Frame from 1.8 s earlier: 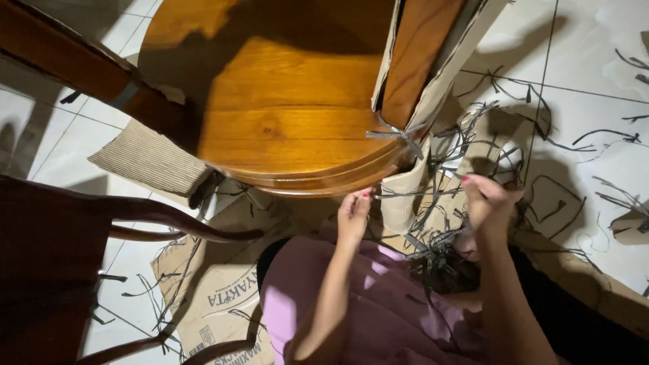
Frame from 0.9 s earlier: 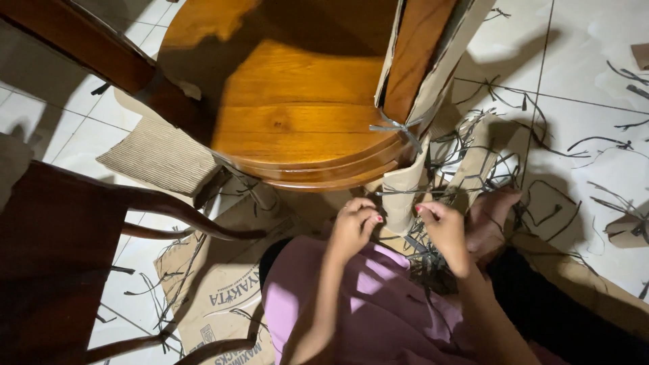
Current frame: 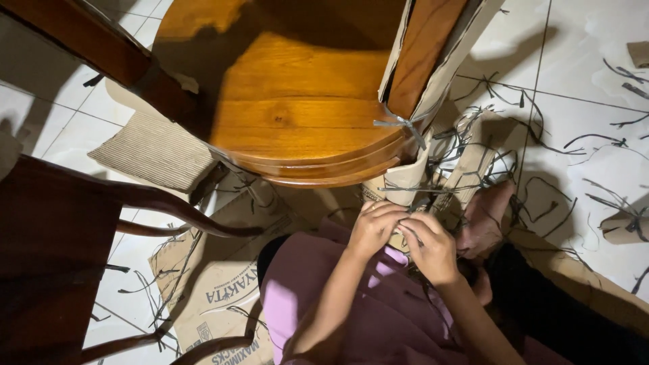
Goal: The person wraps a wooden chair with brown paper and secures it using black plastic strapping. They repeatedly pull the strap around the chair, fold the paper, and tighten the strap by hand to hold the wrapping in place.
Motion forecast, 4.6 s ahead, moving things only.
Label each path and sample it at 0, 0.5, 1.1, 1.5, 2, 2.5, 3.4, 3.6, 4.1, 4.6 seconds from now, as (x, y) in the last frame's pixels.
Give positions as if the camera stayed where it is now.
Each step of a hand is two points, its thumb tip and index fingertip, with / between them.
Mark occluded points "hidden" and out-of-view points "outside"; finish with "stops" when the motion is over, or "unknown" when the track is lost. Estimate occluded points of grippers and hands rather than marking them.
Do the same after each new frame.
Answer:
black plastic strap: (406, 214) (398, 214) (395, 208) (399, 217) (394, 221) (392, 213) (393, 205) (397, 206) (401, 210) (404, 214)
left hand: (401, 217)/(408, 217) (396, 212)/(399, 210) (391, 206)/(384, 199) (402, 218)/(402, 216) (384, 221)/(389, 223) (381, 207)/(385, 212) (368, 199)/(369, 203) (377, 205)/(376, 205) (393, 208)/(390, 207) (400, 210)/(403, 213)
right hand: (404, 227)/(401, 223) (409, 221)/(400, 219) (406, 220)/(400, 221) (405, 223)/(402, 223) (399, 223)/(399, 221) (397, 226)/(399, 229) (415, 213)/(418, 221) (412, 214)/(414, 220) (408, 214)/(413, 219) (400, 229)/(404, 234)

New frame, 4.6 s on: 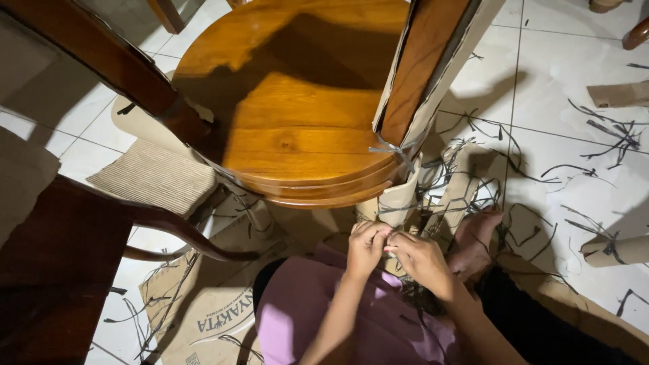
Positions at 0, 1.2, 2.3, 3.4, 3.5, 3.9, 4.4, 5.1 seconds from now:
bundle of black plastic straps: (421, 292) (421, 292) (421, 292) (421, 292) (421, 292) (421, 292) (425, 280) (426, 272)
left hand: (389, 228)/(391, 231) (385, 229)/(385, 226) (386, 237)/(376, 220) (379, 234)/(366, 228) (375, 233)/(367, 230) (373, 239)/(365, 237) (398, 287)/(397, 279) (406, 263)/(409, 265)
right hand: (389, 246)/(393, 251) (394, 231)/(390, 230) (396, 231)/(390, 228) (390, 231)/(384, 232) (395, 228)/(389, 230) (440, 237)/(441, 231) (431, 270)/(432, 262) (430, 264)/(433, 258)

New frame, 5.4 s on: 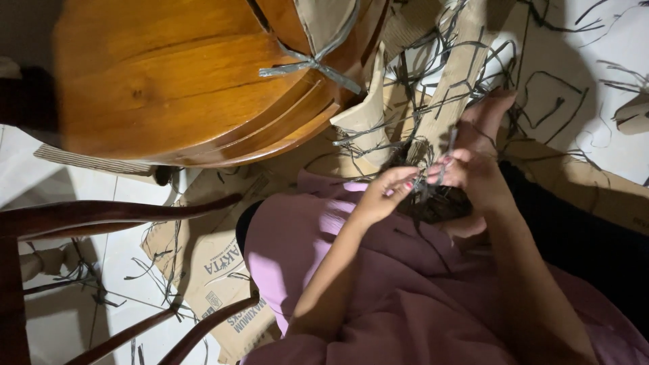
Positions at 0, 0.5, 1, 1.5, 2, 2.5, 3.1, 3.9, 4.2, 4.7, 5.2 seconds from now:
black plastic strap: hidden hidden hidden hidden hidden (421, 182) (427, 181) (407, 186) (397, 180) (405, 169) (401, 144)
bundle of black plastic straps: (434, 193) (444, 198) (441, 199) (437, 198) (424, 201) (432, 204) (417, 222) (400, 227) stops
left hand: (411, 185)/(415, 168) (421, 195)/(434, 194) (418, 210)/(420, 200) (405, 217)/(416, 205) (405, 210)/(414, 211) (418, 190)/(415, 170) (405, 187)/(409, 194) (393, 186)/(396, 184) (377, 178)/(381, 185) (354, 168)/(359, 171) (356, 166)/(354, 156)
right hand: (439, 164)/(442, 163) (471, 142)/(473, 140) (466, 166)/(471, 176) (460, 192)/(471, 193) (419, 173)/(421, 161) (429, 181)/(437, 174) (449, 187)/(446, 180) (404, 196)/(398, 176) (415, 182)/(410, 183) (468, 164)/(471, 171) (452, 141)/(453, 137)

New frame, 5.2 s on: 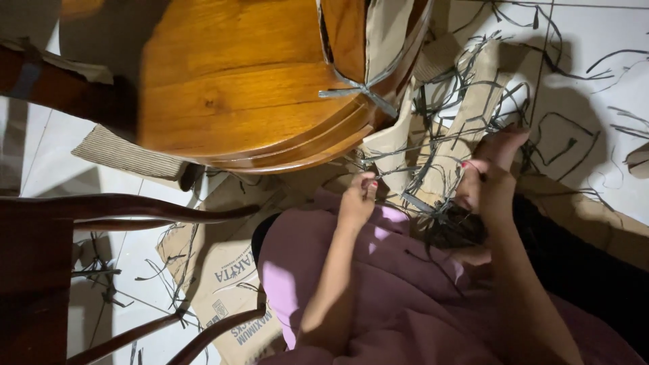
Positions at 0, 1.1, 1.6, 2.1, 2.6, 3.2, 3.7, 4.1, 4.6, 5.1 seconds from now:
black plastic strap: (418, 167) (394, 170) (394, 172) (404, 191) (406, 188) (396, 185) (390, 184) (387, 178) (396, 193) (396, 186)
left hand: (373, 185)/(372, 176) (377, 167)/(376, 164) (372, 196)/(376, 197) (401, 198)/(402, 199) (400, 195)/(406, 190) (393, 192)/(398, 191) (390, 187)/(390, 186) (390, 182)/(380, 179) (399, 195)/(401, 196) (379, 192)/(386, 191)
right hand: (468, 168)/(468, 164) (413, 161)/(415, 165) (419, 173)/(417, 169) (411, 193)/(408, 191) (403, 198)/(401, 194) (402, 189)/(398, 188) (401, 188)/(395, 190) (402, 189)/(394, 190) (403, 197)/(400, 197) (410, 183)/(406, 183)

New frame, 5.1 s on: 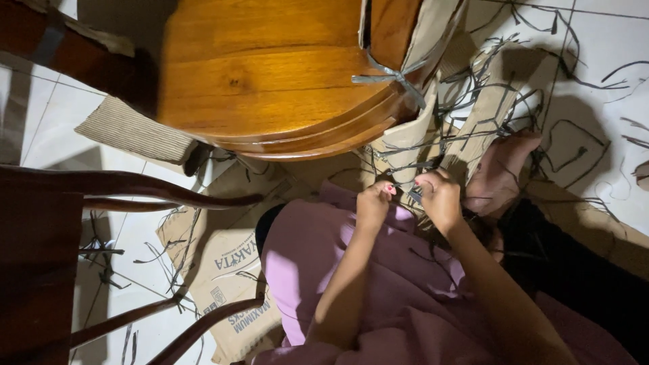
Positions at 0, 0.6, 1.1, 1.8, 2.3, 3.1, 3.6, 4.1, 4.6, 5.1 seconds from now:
black plastic strap: (404, 184) (415, 190) (415, 192) (408, 181) (408, 181) (402, 182) (399, 182) (396, 186) (401, 184) (396, 170)
left hand: (386, 188)/(393, 188) (409, 191)/(414, 196) (406, 189)/(417, 188) (406, 188)/(406, 187) (409, 185)/(402, 181) (406, 194)/(396, 179) (400, 186)/(382, 173) (393, 189)/(388, 182) (388, 184)/(381, 177) (385, 191)/(379, 179)
right hand: (419, 181)/(416, 181) (422, 180)/(420, 177) (417, 195)/(419, 190) (413, 187)/(411, 185) (417, 187)/(411, 188) (413, 189)/(406, 188) (409, 189)/(406, 188) (406, 191)/(402, 190) (416, 184)/(418, 173) (393, 175)/(404, 151)

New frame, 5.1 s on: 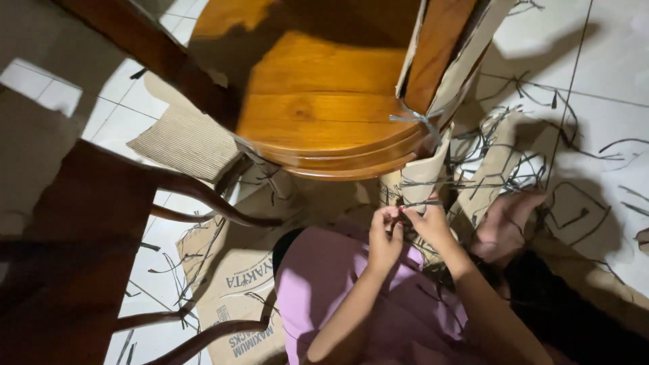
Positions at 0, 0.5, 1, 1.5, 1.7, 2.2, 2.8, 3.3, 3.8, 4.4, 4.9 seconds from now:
wooden chair with round seat: (322, 81) (322, 81) (322, 81) (322, 81) (324, 30) (295, 26) (294, 35) (296, 17) (312, 28) (312, 48) (350, 52)
black plastic strap: (410, 206) (422, 202) (422, 202) (422, 202) (419, 197) (371, 204) (359, 209) hidden hidden hidden hidden
left hand: (399, 222)/(394, 210) (382, 197)/(308, 182) (386, 192)/(311, 178) (362, 169)/(304, 161) (354, 161)/(298, 151) (291, 148)/(241, 135) (295, 178)/(265, 165) (374, 210)/(335, 200) (377, 214)/(332, 213) (360, 215)/(350, 213) (359, 219)/(349, 210)
right hand: (406, 211)/(417, 191) (415, 213)/(416, 188) (418, 210)/(418, 189) (410, 201)/(412, 191) (406, 198)/(411, 186) (361, 205)/(366, 198) (354, 215)/(354, 204) (396, 177)/(393, 164) (411, 140)/(429, 121) (407, 81)/(408, 74) (462, 103)/(455, 99)

